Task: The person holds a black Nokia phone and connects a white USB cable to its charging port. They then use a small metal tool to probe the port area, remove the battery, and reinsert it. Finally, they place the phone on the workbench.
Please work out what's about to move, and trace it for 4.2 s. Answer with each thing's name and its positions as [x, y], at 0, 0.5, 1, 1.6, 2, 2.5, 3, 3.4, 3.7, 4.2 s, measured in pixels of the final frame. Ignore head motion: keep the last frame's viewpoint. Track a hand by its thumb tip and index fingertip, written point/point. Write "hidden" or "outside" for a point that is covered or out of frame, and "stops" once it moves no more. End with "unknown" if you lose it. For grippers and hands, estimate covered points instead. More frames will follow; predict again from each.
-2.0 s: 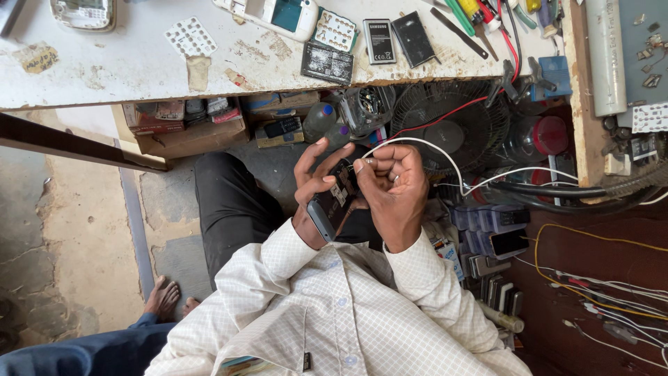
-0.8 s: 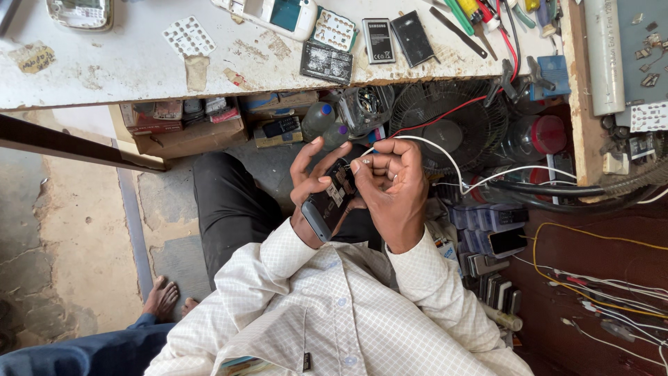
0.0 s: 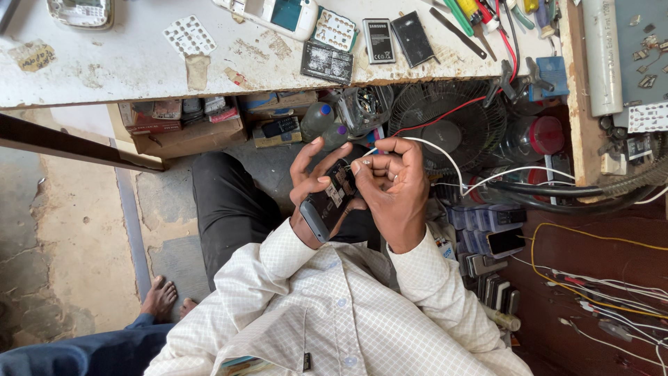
black Nokia phone: [330, 200] [329, 201] [329, 200] [329, 200] [330, 201] [330, 201] [320, 187] [305, 170] [311, 159] [313, 157]
white USB cable: [451, 160] [451, 160] [450, 160] [450, 160] [450, 161] [450, 161] [408, 142] [436, 158] [433, 172] [433, 197]
plain black phone battery: [412, 39] [412, 39] [412, 39] [412, 39] [412, 39] [412, 39] [412, 39] [412, 39] [418, 32] [433, 104]
left hand: [370, 204]/[330, 180] [369, 203]/[329, 180] [370, 205]/[330, 181] [370, 203]/[330, 181] [371, 203]/[332, 181] [370, 204]/[330, 181] [361, 205]/[318, 162] [342, 190]/[299, 134] [339, 181]/[310, 121] [335, 182]/[319, 123]
right hand: [357, 167]/[380, 145] [357, 168]/[382, 142] [356, 169]/[382, 142] [356, 168]/[383, 141] [357, 169]/[384, 140] [357, 170]/[385, 139] [420, 76]/[456, 51] [413, 9]/outside [414, 53]/[441, 20] [437, 112]/[429, 104]

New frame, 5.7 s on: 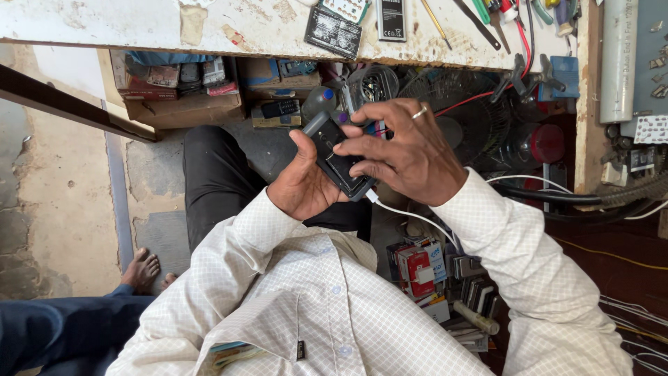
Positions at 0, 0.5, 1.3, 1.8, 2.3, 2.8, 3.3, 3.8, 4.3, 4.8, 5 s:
black Nokia phone: [339, 157] [338, 163] [338, 161] [334, 161] [328, 149] [351, 145] [343, 143] [336, 141] [337, 138] [333, 126] [329, 126]
white USB cable: [433, 222] [435, 229] [432, 236] [432, 238] [463, 220] [462, 166] [456, 155] [454, 156] [459, 156] [457, 153] [461, 158]
left hand: [294, 133]/[355, 131] [327, 140]/[361, 142] [319, 131]/[366, 151] [313, 130]/[357, 144] [337, 173]/[344, 128] [357, 168]/[348, 138] [350, 161]/[342, 139] [344, 158]/[337, 137] [344, 155]/[338, 138] [341, 145]/[332, 126] [338, 142]/[327, 119]
right hand: [351, 178]/[342, 150] [355, 184]/[349, 148] [356, 189]/[344, 150] [357, 184]/[339, 159] [355, 208]/[356, 170] [379, 177]/[383, 150] [369, 188]/[380, 179] [365, 185]/[375, 176] [363, 181]/[376, 171] [395, 149]/[403, 147] [396, 127]/[405, 125]

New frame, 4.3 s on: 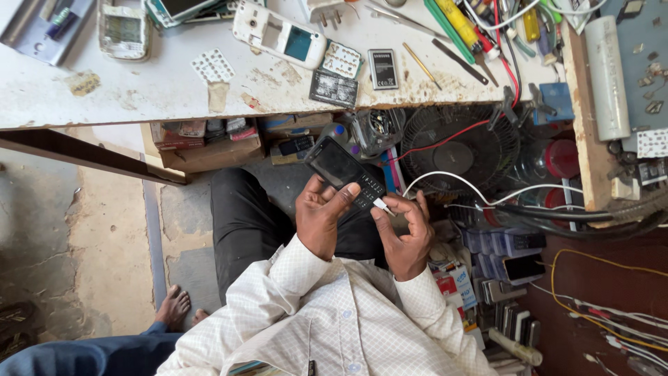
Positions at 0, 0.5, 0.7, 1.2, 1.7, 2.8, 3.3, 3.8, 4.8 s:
black Nokia phone: [345, 173] [341, 162] [337, 162] [324, 159] [331, 161] [324, 164] [331, 160] [330, 157] [332, 162]
left hand: [353, 188]/[346, 173] [350, 179]/[341, 162] [347, 177]/[336, 156] [335, 175]/[320, 150] [339, 178]/[328, 151] [347, 167]/[287, 142] [346, 178]/[282, 137] [343, 176]/[291, 137] [344, 182]/[297, 138]
right hand: [374, 211]/[385, 201] [401, 180]/[408, 178] [399, 160]/[408, 158] [360, 135]/[367, 109] [371, 182]/[364, 173] [361, 206]/[373, 198] [364, 203]/[377, 194] [364, 199]/[374, 190] [368, 183]/[361, 172]

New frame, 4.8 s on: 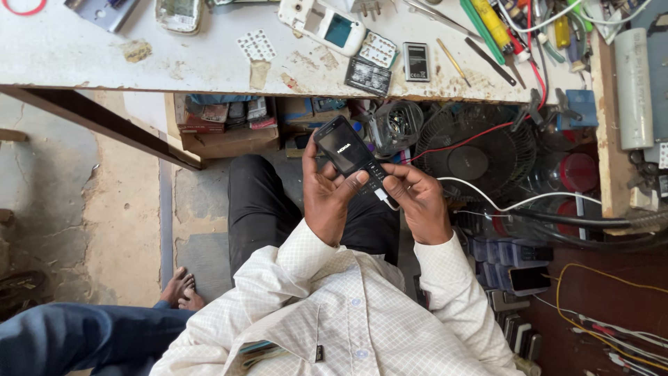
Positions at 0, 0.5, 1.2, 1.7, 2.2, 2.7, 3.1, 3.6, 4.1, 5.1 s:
left hand: [365, 176]/[321, 131] [357, 164]/[349, 139] [355, 164]/[353, 147] [355, 164]/[352, 145] [355, 164]/[352, 146] [356, 164]/[353, 145] [357, 165]/[354, 146] [357, 165]/[354, 145] [357, 164]/[354, 147] [362, 161]/[346, 130]
right hand: [387, 180]/[380, 169] [388, 179]/[381, 169] [386, 181]/[381, 170] [386, 181]/[381, 170] [387, 180]/[381, 169] [388, 180]/[381, 169] [388, 180]/[381, 170] [388, 181]/[381, 171] [389, 180]/[382, 170] [398, 158]/[371, 154]

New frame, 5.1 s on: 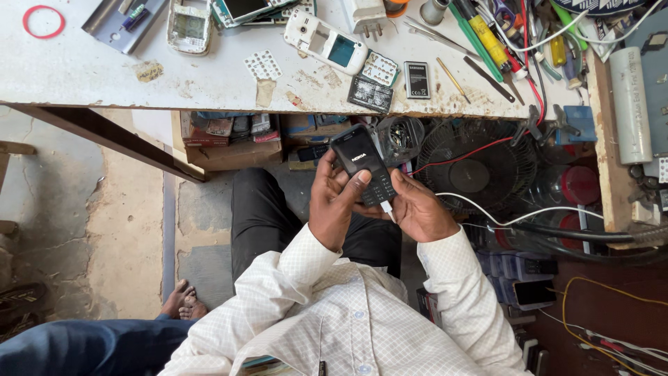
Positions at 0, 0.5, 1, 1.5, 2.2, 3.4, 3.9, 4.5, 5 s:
black Nokia phone: [363, 166] [369, 168] [369, 169] [370, 165] [357, 169] hidden hidden [356, 164] [345, 164]
left hand: [364, 175]/[348, 144] [368, 179]/[351, 145] [288, 206]/[271, 175] [280, 207]/[269, 173] [350, 182]/[357, 172] unknown

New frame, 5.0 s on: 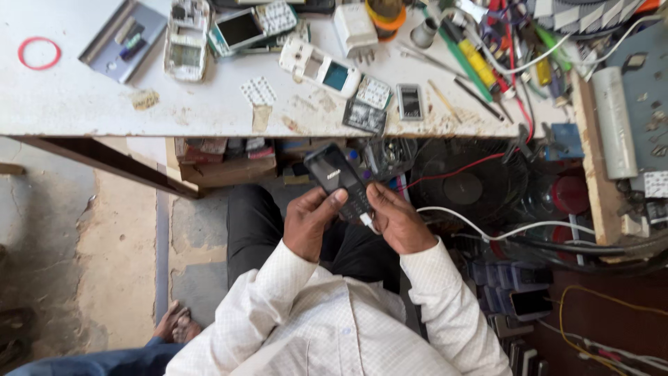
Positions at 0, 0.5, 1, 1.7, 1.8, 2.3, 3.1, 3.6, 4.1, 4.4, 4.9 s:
black Nokia phone: [338, 183] [331, 178] [328, 178] [334, 176] [338, 176] [338, 176] [343, 178] [345, 171] [336, 172] [340, 181] [341, 181]
white USB cable: [470, 225] [469, 219] [471, 223] [405, 215] [425, 207] [441, 208] [447, 208] [427, 206] [413, 211] [391, 223] [383, 230]
worn black battery with printed label: [364, 116] [364, 116] [364, 116] [367, 124] [394, 94] [394, 56] stops
grey-blue phone back cover: [123, 42] [123, 42] [123, 42] [123, 42] [123, 42] [123, 42] [123, 42] [123, 42] [123, 42] [101, 36] outside
left hand: [341, 193]/[346, 198] [334, 191]/[340, 192] [331, 196]/[335, 189] [339, 192]/[344, 183] [341, 192]/[346, 182] [342, 191]/[347, 180] [347, 192]/[349, 195] [345, 185]/[346, 187] [338, 188]/[342, 177] [340, 193]/[344, 186] [342, 193]/[347, 186]
right hand: [376, 190]/[360, 191] [472, 296]/[426, 279] outside/[473, 367] [386, 130]/[384, 112] [409, 106]/[409, 92] [413, 65]/[412, 59] [472, 72]/[474, 62] [444, 89]/[452, 84] [298, 72]/[293, 51] [138, 57]/[139, 52] outside

